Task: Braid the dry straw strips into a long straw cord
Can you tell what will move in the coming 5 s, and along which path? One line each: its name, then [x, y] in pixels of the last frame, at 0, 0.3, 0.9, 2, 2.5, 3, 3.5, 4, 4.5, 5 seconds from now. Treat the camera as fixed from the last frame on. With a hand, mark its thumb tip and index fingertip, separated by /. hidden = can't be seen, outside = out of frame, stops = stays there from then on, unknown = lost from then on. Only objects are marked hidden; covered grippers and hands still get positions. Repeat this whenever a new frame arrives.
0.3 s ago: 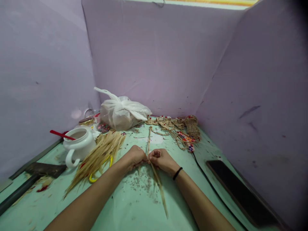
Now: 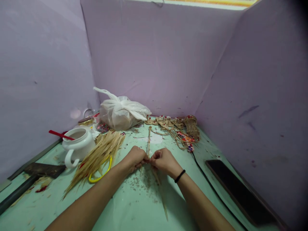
dry straw strip: hidden hidden hidden [116, 181] [112, 178] [125, 172] [126, 184] [146, 196] [170, 193] [168, 192]
left hand: [147, 160]/[145, 160] [147, 159]/[145, 159] [146, 162]/[146, 165] [138, 157]/[134, 158] [132, 156]/[132, 157] [144, 160]/[141, 164] [145, 160]/[145, 163] [150, 160]/[148, 159] [149, 162]/[147, 163] [148, 160]/[148, 160]
right hand: [152, 162]/[152, 166] [151, 163]/[151, 166] [148, 160]/[150, 160] [147, 160]/[150, 162] [147, 161]/[150, 161] [147, 160]/[150, 161] [148, 160]/[150, 161] [149, 160]/[151, 159] [148, 161]/[151, 161] [151, 161]/[153, 162]

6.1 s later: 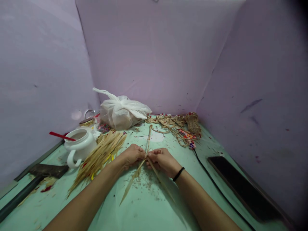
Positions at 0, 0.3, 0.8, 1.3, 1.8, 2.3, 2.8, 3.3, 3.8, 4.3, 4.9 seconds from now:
left hand: [147, 157]/[144, 160] [145, 159]/[145, 162] [148, 169]/[148, 168] [147, 160]/[146, 164] [146, 161]/[144, 163] [146, 159]/[143, 161] [148, 161]/[147, 164] [149, 167]/[148, 171] [147, 160]/[146, 164] [146, 164]/[145, 164] [147, 161]/[144, 163]
right hand: [147, 156]/[149, 159] [148, 160]/[148, 160] [149, 161]/[148, 160] [147, 160]/[148, 160] [151, 163]/[150, 167] [150, 166]/[150, 171] [148, 161]/[151, 164] [150, 163]/[150, 162] [149, 163]/[148, 161] [152, 167]/[150, 170] [148, 159]/[149, 162]

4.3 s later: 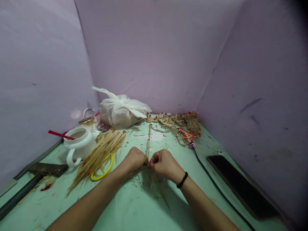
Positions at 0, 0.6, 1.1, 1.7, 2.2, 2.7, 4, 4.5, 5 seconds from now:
left hand: [146, 162]/[145, 163] [147, 160]/[143, 162] [145, 167]/[144, 169] [144, 155]/[143, 148] [144, 163]/[144, 165] [147, 163]/[144, 163] [118, 139]/[119, 139] [115, 145]/[115, 145] [122, 142]/[120, 145]
right hand: [152, 166]/[150, 169] [147, 158]/[149, 161] [148, 163]/[148, 163] [146, 162]/[147, 160] [147, 165]/[148, 163] [150, 171]/[150, 175] [147, 165]/[149, 168] stops

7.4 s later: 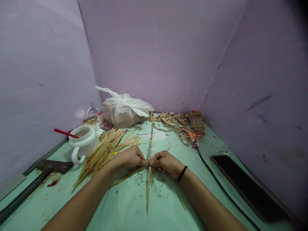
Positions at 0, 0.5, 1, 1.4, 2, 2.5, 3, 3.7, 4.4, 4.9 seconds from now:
dry straw strip: [128, 176] [129, 177] [156, 195] [174, 196] [169, 203] [168, 204] [175, 203] hidden hidden hidden
right hand: [151, 164]/[152, 166] [150, 164]/[152, 166] [153, 165]/[151, 165] [153, 165]/[152, 166] [153, 164]/[155, 167] [155, 168]/[155, 167] [156, 167]/[157, 167] [153, 174]/[153, 180] [153, 165]/[156, 168] [153, 166]/[154, 165]

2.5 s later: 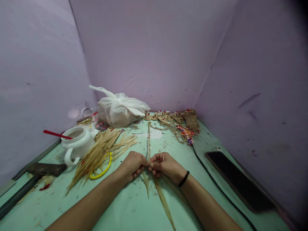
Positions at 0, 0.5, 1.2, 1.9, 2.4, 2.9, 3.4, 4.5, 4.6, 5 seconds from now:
dry straw strip: [164, 201] [170, 200] hidden hidden hidden hidden hidden hidden hidden hidden
left hand: [148, 163]/[147, 165] [148, 165]/[147, 170] [146, 165]/[146, 166] [147, 164]/[146, 167] [148, 173]/[148, 173] [147, 164]/[146, 168] [146, 166]/[145, 168] [146, 166]/[145, 169] [145, 167]/[144, 171] [147, 172]/[147, 176]
right hand: [150, 167]/[151, 166] [152, 166]/[153, 166] [149, 173]/[149, 179] [149, 164]/[151, 166] [149, 165]/[149, 164] [146, 163]/[148, 163] [150, 169]/[150, 174] [148, 165]/[151, 169] stops

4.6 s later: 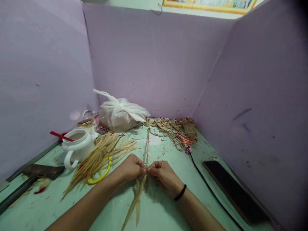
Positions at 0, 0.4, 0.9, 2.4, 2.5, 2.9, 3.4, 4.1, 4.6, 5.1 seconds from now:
braided straw cord: [147, 155] [147, 154] [146, 154] [149, 157] [148, 156] [146, 156] [144, 160] [145, 155] [148, 155] [149, 155]
dry straw strip: hidden hidden hidden hidden hidden hidden [125, 151] [154, 181] [159, 186] [160, 188]
left hand: [145, 173]/[144, 177] [146, 178]/[146, 183] [147, 167]/[147, 171] [148, 173]/[144, 175] [148, 173]/[145, 175] [146, 177]/[146, 177] [144, 178]/[145, 176] [146, 174]/[146, 175] [149, 172]/[146, 175] [149, 172]/[146, 174]
right hand: [147, 171]/[151, 174] [149, 173]/[149, 173] [147, 172]/[149, 173] [177, 159]/[175, 161] [174, 157]/[173, 158] [154, 144]/[155, 146] [129, 147]/[131, 150] [159, 170]/[157, 171] [156, 174]/[153, 170] [153, 172]/[153, 175]

